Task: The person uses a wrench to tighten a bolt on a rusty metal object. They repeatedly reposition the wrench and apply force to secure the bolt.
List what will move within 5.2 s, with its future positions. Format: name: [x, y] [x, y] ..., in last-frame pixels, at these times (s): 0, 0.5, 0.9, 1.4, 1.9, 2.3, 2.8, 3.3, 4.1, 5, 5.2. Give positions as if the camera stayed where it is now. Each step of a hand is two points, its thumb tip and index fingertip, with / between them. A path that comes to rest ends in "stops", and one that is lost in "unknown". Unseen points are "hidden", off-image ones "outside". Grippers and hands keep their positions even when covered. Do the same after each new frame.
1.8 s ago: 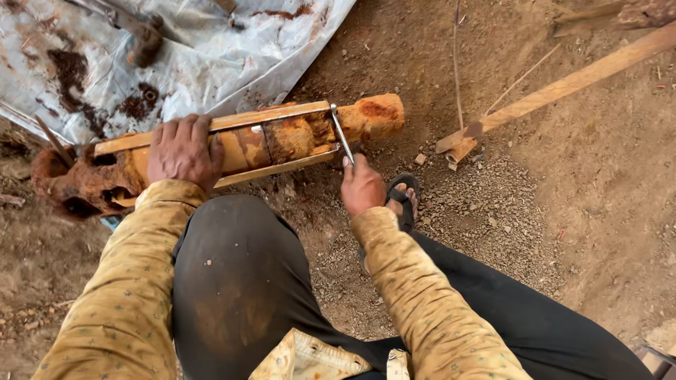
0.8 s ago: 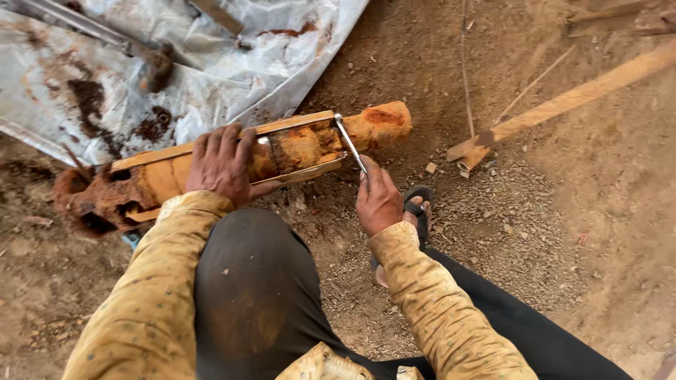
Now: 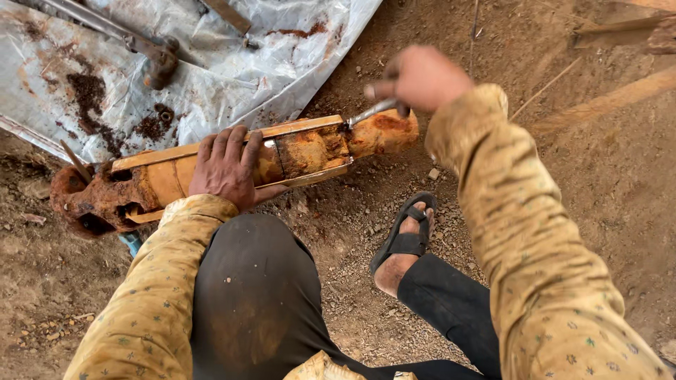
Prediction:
silver combination wrench: [389, 104] [348, 70] [342, 70] [352, 75] [367, 165] [389, 164] [355, 79] [346, 81] [349, 71] [371, 163] [368, 166]
right hand: [372, 93]/[389, 103] outside/[338, 24] outside/[329, 29] outside/[350, 35] [359, 168]/[355, 157] [385, 151]/[373, 147] [335, 60]/[349, 92] [321, 71]/[341, 93] [327, 56]/[345, 84] [358, 159]/[355, 146] [355, 164]/[352, 149]

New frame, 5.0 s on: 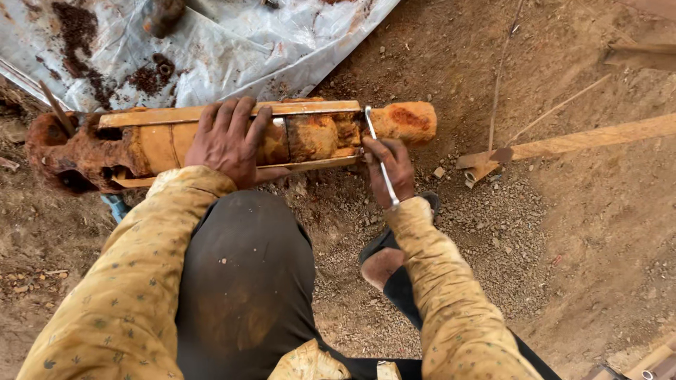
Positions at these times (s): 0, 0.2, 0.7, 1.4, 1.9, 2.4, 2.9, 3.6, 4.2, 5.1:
silver combination wrench: [380, 156] [376, 159] [376, 157] [422, 112] [380, 54] [384, 149] [375, 157] [388, 153] [406, 151] [373, 58]
right hand: [367, 149]/[366, 136] [363, 155]/[363, 138] [378, 151]/[379, 132] [426, 89]/[406, 99] [361, 39]/[368, 71] [381, 128]/[376, 132] [369, 150]/[368, 134] [384, 146]/[382, 133] [406, 137]/[399, 126] [359, 45]/[368, 73]

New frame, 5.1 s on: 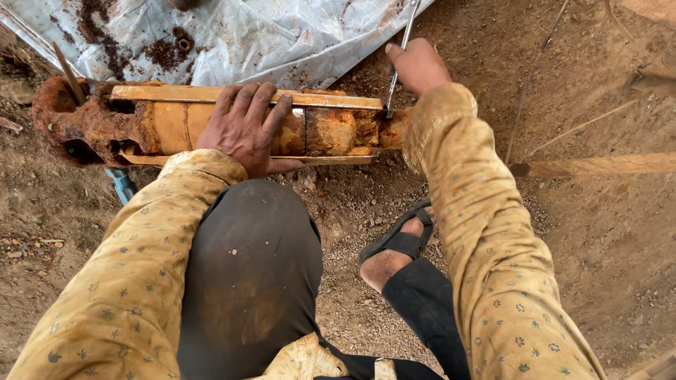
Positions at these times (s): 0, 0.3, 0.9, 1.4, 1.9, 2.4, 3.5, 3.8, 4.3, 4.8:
silver combination wrench: [400, 58] [392, 162] [403, 157] [457, 154] [416, 95] [411, 100] [421, 95] [425, 68] [472, 88] [470, 149]
rusty orange metal cylinder: [245, 127] [249, 125] [249, 126] [248, 123] [245, 125] [249, 124] [267, 125] stops
small dark bolt: hidden hidden hidden [388, 105] hidden hidden [394, 103] [398, 83] [432, 87] hidden
left hand: [299, 169]/[286, 92] [301, 169]/[286, 92] [299, 167]/[276, 87] [301, 167]/[276, 83] [298, 167]/[274, 84] [298, 169]/[293, 90] [346, 171]/[361, 93] stops
right hand: [388, 43]/[393, 73] [384, 152]/[382, 143] [401, 149]/[396, 136] [461, 136]/[444, 139] [391, 96]/[404, 103] [390, 111]/[395, 109] [401, 110]/[408, 106] [402, 94]/[413, 82] [454, 93]/[442, 92] [457, 129]/[463, 117]

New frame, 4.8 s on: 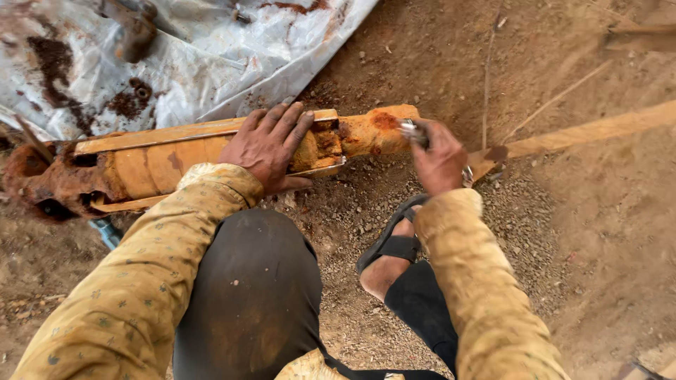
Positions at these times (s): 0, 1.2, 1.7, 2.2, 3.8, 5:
silver combination wrench: [433, 146] outside [435, 127] [384, 142] [358, 137] [369, 119]
rusty orange metal cylinder: [217, 158] [219, 151] [219, 142] [214, 119] hidden [185, 123]
left hand: [311, 189]/[309, 108] [308, 181]/[303, 104] [312, 168]/[301, 87] [298, 130]/[295, 65] unknown
right hand: [416, 129]/[419, 116] outside [438, 124]/[432, 123] [399, 158]/[389, 145] [357, 152]/[361, 161] [357, 125]/[367, 136]

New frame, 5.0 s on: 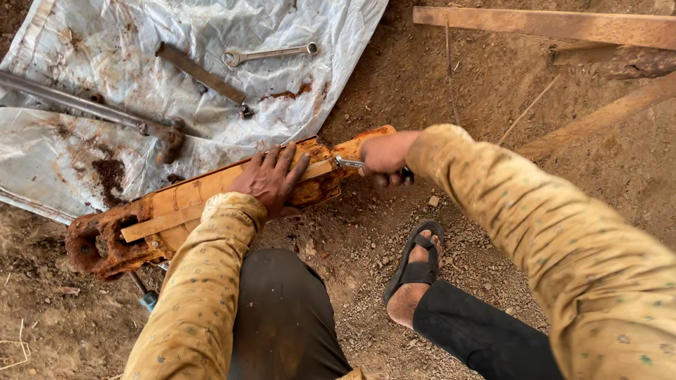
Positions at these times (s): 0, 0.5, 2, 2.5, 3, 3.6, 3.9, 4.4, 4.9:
silver combination wrench: [372, 167] [368, 182] [368, 144] [375, 166] [371, 162] [353, 187] [356, 187] [372, 183] [373, 138]
right hand: [364, 173]/[373, 180] [367, 187]/[378, 194] [357, 149]/[369, 155] [373, 169]/[384, 179] [371, 161]/[383, 170] [350, 181]/[354, 183] [355, 188]/[360, 186] [373, 186]/[365, 172] [357, 153]/[359, 154]

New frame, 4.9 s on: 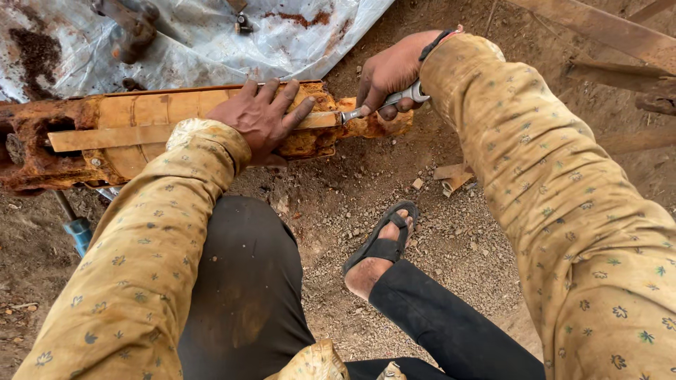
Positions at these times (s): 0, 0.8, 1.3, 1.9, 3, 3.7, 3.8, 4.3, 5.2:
silver combination wrench: [388, 101] [355, 151] [376, 139] [355, 151] [372, 129] [368, 141] [358, 149] [348, 147] [389, 126]
rusty orange metal cylinder: [198, 129] [205, 131] [198, 132] [200, 129] [215, 123] [222, 127] [223, 127] [232, 126] [200, 128]
left hand: [285, 168]/[308, 97] [289, 169]/[310, 96] [285, 169]/[307, 97] [285, 166]/[308, 99] [285, 163]/[307, 92] [285, 168]/[307, 96] [285, 167]/[308, 97] [280, 147]/[309, 95] [277, 167]/[301, 98]
right hand: [366, 113]/[365, 116] [352, 147]/[360, 143] [369, 143]/[370, 146] [349, 149]/[356, 160] [370, 133]/[368, 134] [365, 147]/[366, 149] [364, 160]/[368, 153] [346, 155]/[352, 155] [363, 132]/[367, 133]

